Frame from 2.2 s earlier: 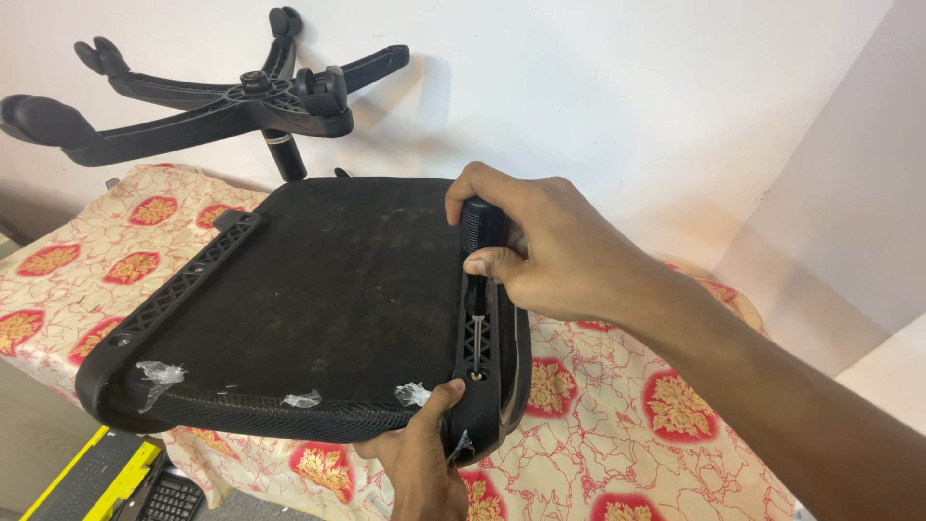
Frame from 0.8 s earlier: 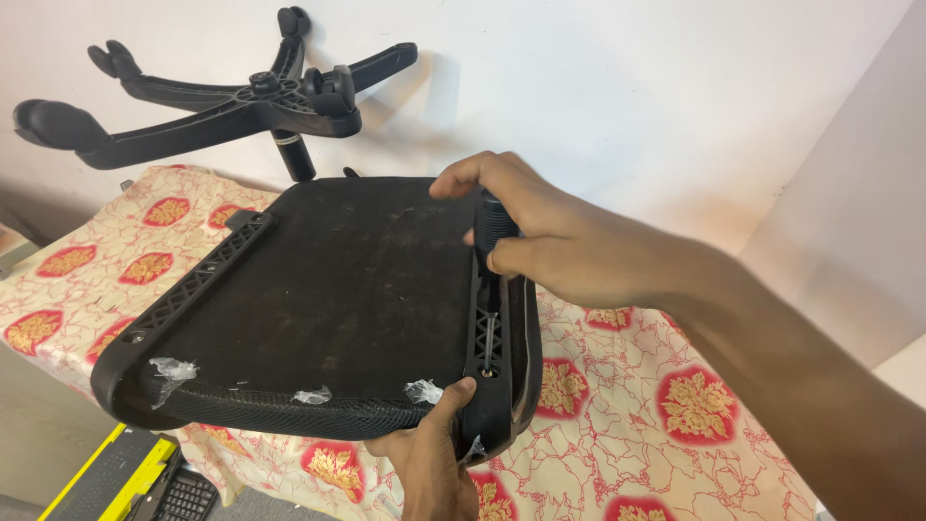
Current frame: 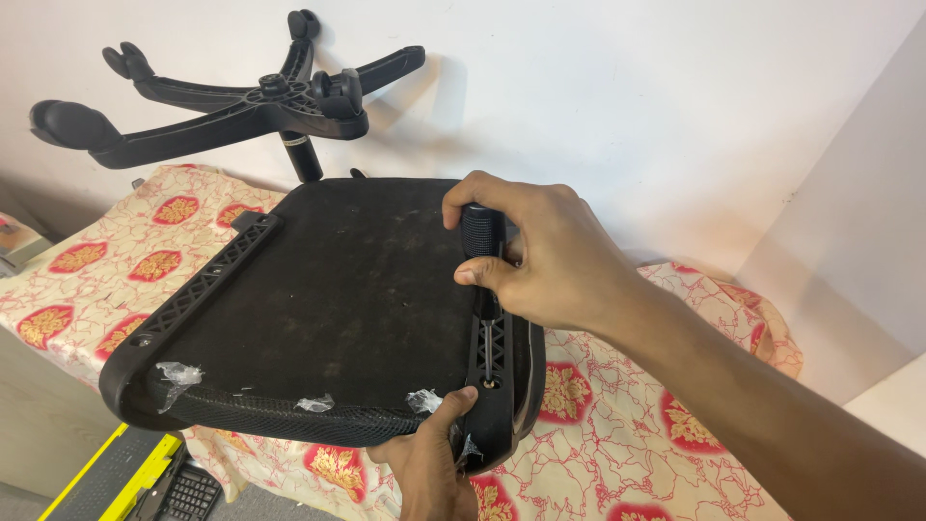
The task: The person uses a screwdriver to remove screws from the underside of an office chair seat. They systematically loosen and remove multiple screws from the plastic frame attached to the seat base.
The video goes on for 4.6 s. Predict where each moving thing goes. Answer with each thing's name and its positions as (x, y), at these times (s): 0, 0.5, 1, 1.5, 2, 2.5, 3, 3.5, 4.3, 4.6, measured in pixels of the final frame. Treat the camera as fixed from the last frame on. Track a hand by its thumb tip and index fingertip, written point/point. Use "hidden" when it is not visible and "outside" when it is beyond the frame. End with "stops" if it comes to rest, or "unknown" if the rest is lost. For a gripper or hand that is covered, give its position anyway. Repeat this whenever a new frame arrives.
black-handled screwdriver: (485, 269) (496, 259) (485, 262) (484, 268) (482, 276) (498, 262) (569, 212) (542, 193) (533, 192) (523, 184)
left hand: (471, 394)/(382, 448) (471, 397)/(382, 451) (467, 391)/(386, 441) (466, 395)/(395, 432) (467, 398)/(393, 434) (471, 402)/(391, 435) (468, 389)/(381, 433) (470, 397)/(381, 433) (472, 398)/(385, 440) (468, 394)/(388, 433)
right hand: (450, 280)/(456, 230) (457, 268)/(478, 217) (483, 253)/(435, 187) (470, 275)/(452, 235) (458, 291)/(455, 249) (456, 262)/(482, 225) (557, 180)/(593, 129) (529, 176)/(545, 134) (521, 177)/(533, 142) (520, 153)/(512, 126)

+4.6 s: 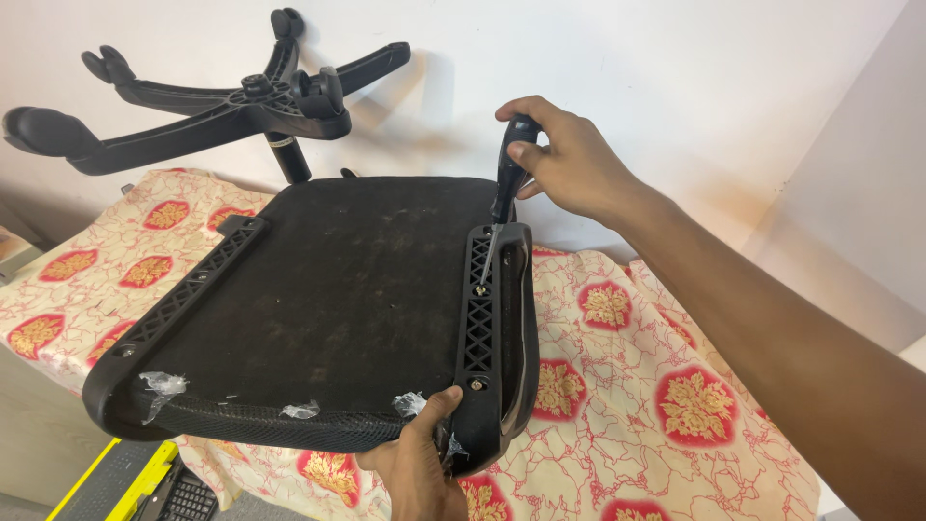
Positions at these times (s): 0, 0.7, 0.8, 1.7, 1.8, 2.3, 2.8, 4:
black-handled screwdriver: (509, 179) (482, 177) (488, 178) (478, 181) (475, 177) (475, 179) (468, 182) (476, 194)
black office chair seat with armrests: (344, 301) (345, 302) (346, 300) (344, 300) (341, 295) (339, 297) (340, 312) (320, 341)
small metal screw: (480, 289) (481, 290) (485, 292) (481, 290) (480, 286) (479, 292) (489, 305) (482, 334)
left hand: (458, 397)/(379, 437) (460, 396)/(375, 449) (458, 395)/(378, 441) (444, 388)/(389, 399) (464, 403)/(446, 387) (431, 380)/(397, 392) (467, 393)/(381, 449) (463, 400)/(376, 442)
right hand: (505, 147)/(497, 119) (461, 156)/(475, 130) (459, 134)/(473, 112) (459, 157)/(450, 92) (457, 165)/(454, 106) (451, 151)/(456, 93) (450, 154)/(434, 92) (460, 155)/(453, 80)

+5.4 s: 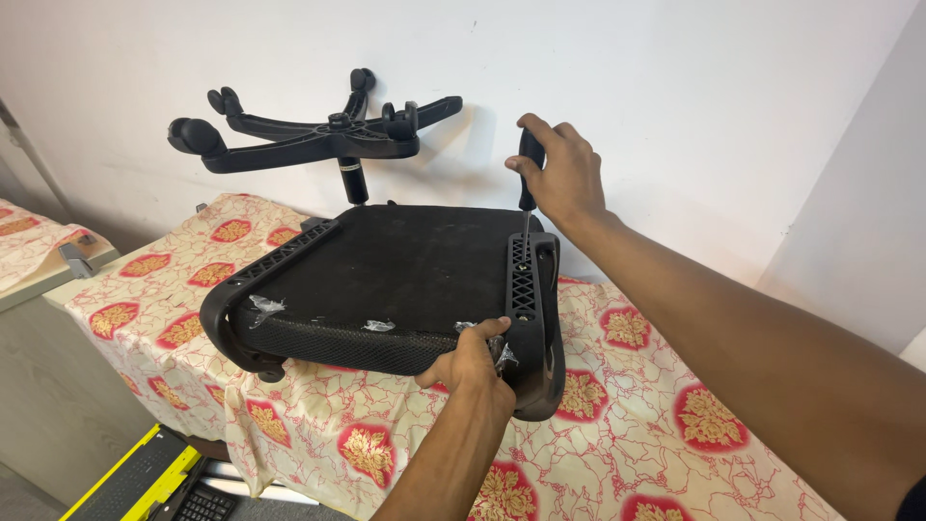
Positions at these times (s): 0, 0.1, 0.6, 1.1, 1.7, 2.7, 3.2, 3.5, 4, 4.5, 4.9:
black-handled screwdriver: (528, 184) (527, 182) (534, 182) (553, 184) (545, 181) (528, 186) (533, 190) (528, 176) (528, 189) (537, 192) (543, 192)
left hand: (504, 323)/(426, 383) (503, 325)/(428, 383) (505, 321)/(433, 368) (503, 326)/(431, 375) (503, 324)/(429, 383) (504, 328)/(444, 369) stops
right hand: (512, 167)/(527, 127) (519, 152)/(524, 110) (521, 162)/(534, 126) (551, 154)/(576, 135) (538, 159)/(553, 114) (514, 177)/(521, 128) (524, 177)/(528, 136) (519, 165)/(519, 130) (513, 166)/(516, 138) (545, 157)/(548, 152) (526, 172)/(544, 160)

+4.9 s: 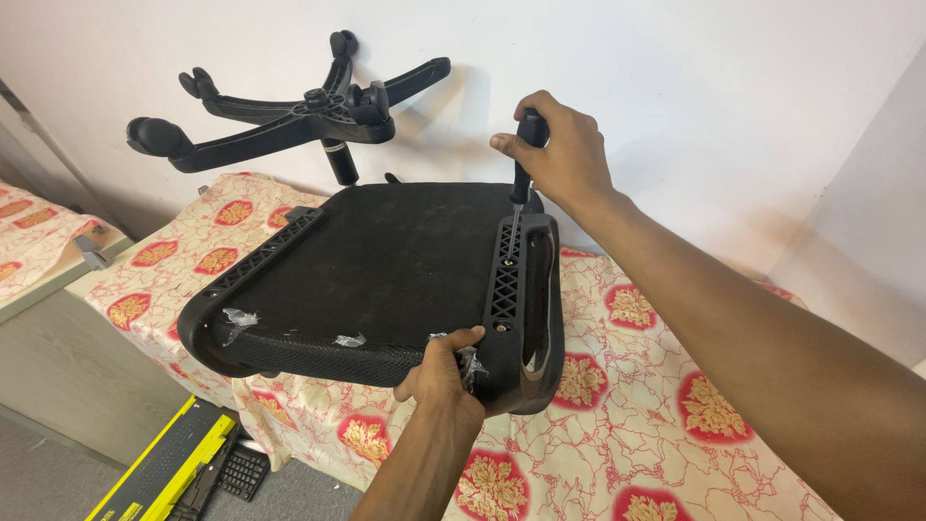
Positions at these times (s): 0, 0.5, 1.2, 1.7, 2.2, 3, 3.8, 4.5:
black-handled screwdriver: (524, 169) (530, 170) (518, 170) (520, 168) (509, 169) (506, 175) (505, 170) (509, 168)
left hand: (481, 333)/(424, 373) (479, 333)/(420, 376) (478, 334)/(416, 382) (477, 331)/(419, 380) (476, 335)/(415, 388) (474, 335)/(414, 394) (475, 334)/(412, 394) (468, 331)/(432, 378)
right hand: (501, 148)/(524, 131) (512, 123)/(525, 112) (497, 147)/(513, 115) (501, 140)/(524, 121) (481, 134)/(489, 104) (500, 135)/(504, 115) (496, 138)/(491, 101) (502, 146)/(494, 104)

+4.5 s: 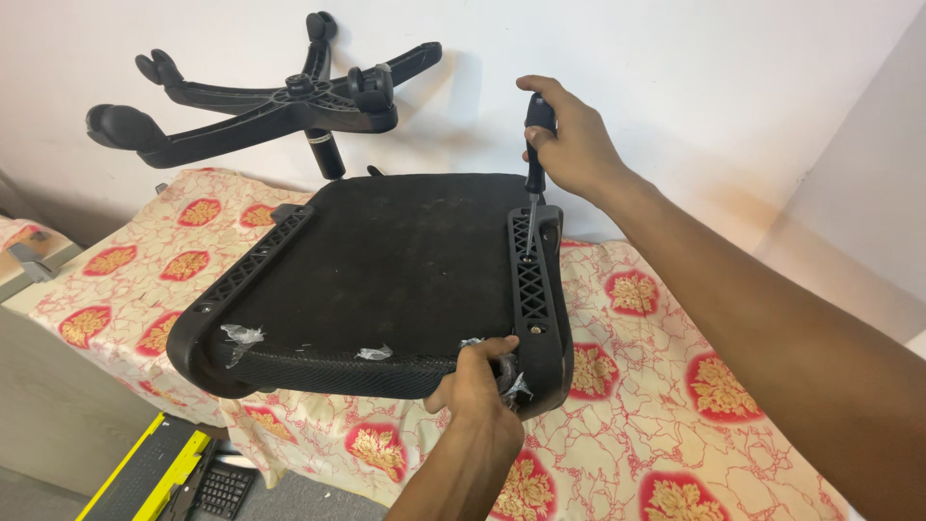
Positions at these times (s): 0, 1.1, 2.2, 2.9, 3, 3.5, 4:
black-handled screwdriver: (537, 159) (536, 165) (529, 161) (569, 184) (563, 183) (556, 186) (539, 191)
black office chair seat with armrests: (394, 275) (405, 299) (409, 270) stops
small metal screw: (527, 259) (519, 266) (507, 250) (521, 258) (516, 257) (505, 244) (488, 237)
left hand: (502, 335)/(456, 385) (411, 353)/(427, 382) (392, 423)/(415, 423) (536, 268)/(550, 243) (528, 276)/(541, 258) (540, 277)/(538, 271) (528, 287)/(542, 263)
right hand: (530, 136)/(520, 90) (532, 151)/(536, 93) (520, 146)/(529, 91) (562, 165)/(592, 123) (553, 160)/(584, 122) (551, 173)/(586, 135) (536, 162)/(571, 132)

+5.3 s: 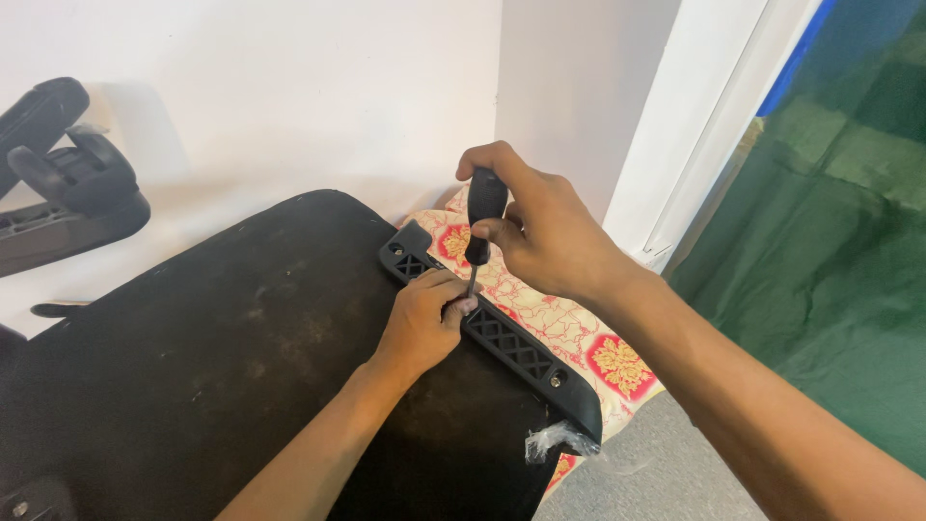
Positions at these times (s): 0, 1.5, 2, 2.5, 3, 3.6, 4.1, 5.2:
black-handled screwdriver: (482, 227) (482, 231) (479, 236) (478, 239) (486, 237) (468, 241) (482, 238) (478, 243)
right hand: (479, 222)/(468, 171) (451, 208)/(487, 175) (473, 227)/(445, 173) (460, 234)/(471, 194) (474, 226)/(489, 174) (480, 239)/(450, 211) (466, 236)/(477, 191) (457, 246)/(479, 190)

